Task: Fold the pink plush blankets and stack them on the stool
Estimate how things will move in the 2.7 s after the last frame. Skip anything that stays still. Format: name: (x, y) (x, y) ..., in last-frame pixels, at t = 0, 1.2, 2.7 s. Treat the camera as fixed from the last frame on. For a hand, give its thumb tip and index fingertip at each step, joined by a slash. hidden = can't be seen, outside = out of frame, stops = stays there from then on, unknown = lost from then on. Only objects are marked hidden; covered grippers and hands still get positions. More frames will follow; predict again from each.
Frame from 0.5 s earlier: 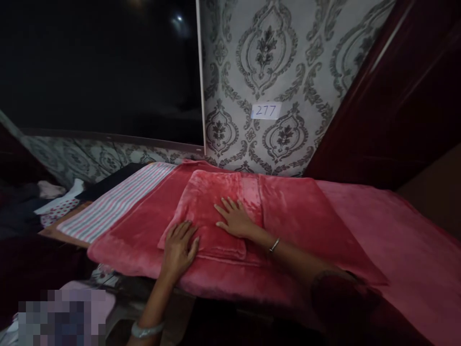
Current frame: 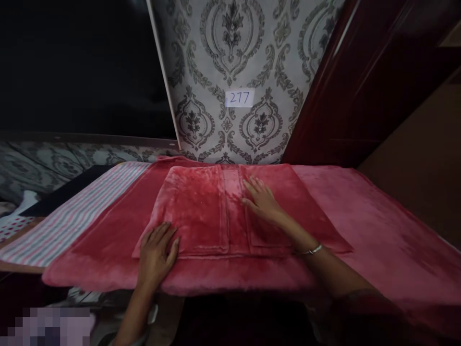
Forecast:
left hand: (176, 240)/(178, 230) (148, 238)/(132, 232) (181, 184)/(185, 183)
right hand: (240, 200)/(241, 182) (241, 221)/(240, 204) (197, 205)/(196, 182)

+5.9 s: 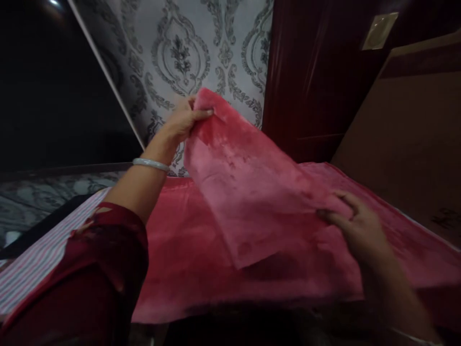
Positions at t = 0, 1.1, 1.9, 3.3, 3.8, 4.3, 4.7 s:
pink plush blanket: (256, 187) (207, 228) (204, 230) (202, 231) (205, 231) (208, 226) (213, 228)
left hand: (215, 113)/(211, 107) (137, 277)/(141, 266) (136, 257)/(131, 265) unknown
right hand: (316, 207)/(321, 195) (267, 266)/(250, 253) (266, 251)/(266, 235) (254, 234)/(253, 226) unknown

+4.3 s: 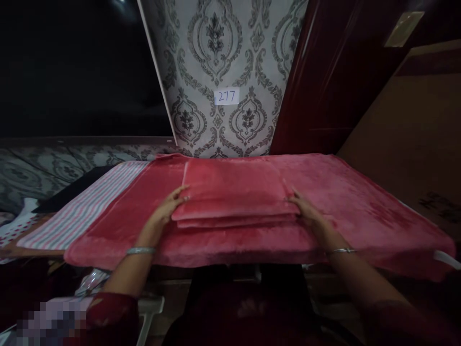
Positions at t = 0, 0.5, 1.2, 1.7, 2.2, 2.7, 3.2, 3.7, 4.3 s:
pink plush blanket: (235, 190) (234, 196) (232, 197) (232, 197) (227, 199) (229, 199) (229, 195) (231, 195) (233, 194)
left hand: (190, 195)/(189, 184) (187, 188)/(186, 181) (220, 180)/(214, 172) (208, 175)/(201, 173) (193, 171)/(192, 175) (189, 171)/(189, 176) (189, 172)/(190, 176) unknown
right hand: (287, 193)/(281, 182) (280, 187)/(282, 177) (240, 181)/(241, 172) (241, 181)/(241, 173) (240, 178)/(241, 170) (249, 174)/(250, 166) (262, 178)/(262, 168) (284, 202)/(285, 198) (289, 205)/(288, 203)

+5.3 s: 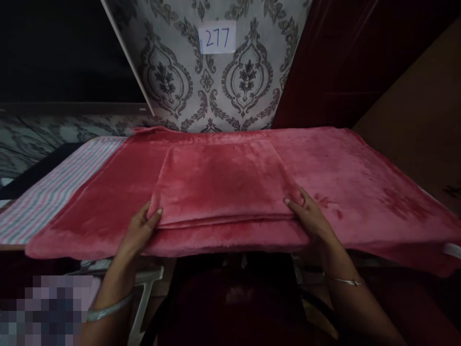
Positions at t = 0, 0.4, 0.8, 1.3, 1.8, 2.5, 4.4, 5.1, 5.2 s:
pink plush blanket: (223, 183) (221, 184) (221, 184) (221, 184) (221, 184) (221, 184) (224, 194) stops
left hand: (166, 209)/(163, 201) (200, 188)/(190, 164) (225, 204)/(220, 182) unknown
right hand: (283, 199)/(285, 185) (249, 185)/(251, 160) (230, 198)/(230, 178) (229, 197)/(229, 178) (233, 186)/(222, 176) (223, 186)/(213, 173) (273, 143)/(269, 142) (233, 172)/(225, 160) (234, 168)/(228, 157)

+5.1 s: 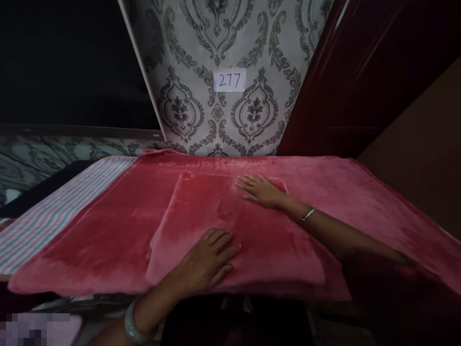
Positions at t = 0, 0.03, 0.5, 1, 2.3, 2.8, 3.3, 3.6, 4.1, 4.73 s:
pink plush blanket: (234, 229) (234, 229) (234, 229) (234, 229) (228, 211) (251, 196) (257, 202) (246, 231) (246, 227) (242, 219)
left hand: (230, 266)/(242, 246) (230, 267)/(242, 246) (229, 266)/(241, 246) (216, 262)/(225, 242) (146, 176)/(141, 165) (185, 223)/(183, 215) (240, 242)/(248, 241) (213, 252)/(217, 239) (215, 242)/(216, 230) (179, 212)/(180, 199)
right hand: (241, 199)/(233, 185) (242, 194)/(236, 182) (244, 188)/(240, 177) (245, 187)/(243, 178) (246, 156)/(246, 156) (280, 184)/(275, 187) (299, 210)/(288, 194) (282, 235)/(276, 217) (291, 188)/(290, 183) (304, 236)/(306, 227)

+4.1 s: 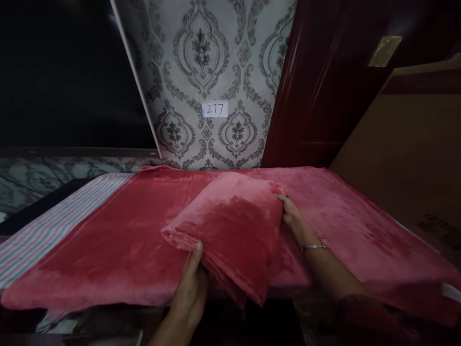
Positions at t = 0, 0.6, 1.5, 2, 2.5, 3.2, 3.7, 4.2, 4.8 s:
pink plush blanket: (230, 229) (226, 220) (219, 224) stops
left hand: (202, 240)/(205, 233) (172, 217)/(173, 207) (221, 260)/(229, 238) (218, 260)/(228, 237) (214, 248)/(222, 224) (201, 197)/(203, 192) (187, 186)/(187, 187) (177, 205)/(176, 209) (181, 202)/(176, 189)
right hand: (271, 194)/(271, 191) (279, 233)/(281, 225) (218, 229)/(206, 216) (223, 194)/(219, 187) (210, 211)/(203, 198) (192, 261)/(178, 238) (190, 262)/(178, 239) (264, 205)/(269, 194) (262, 204)/(260, 193)

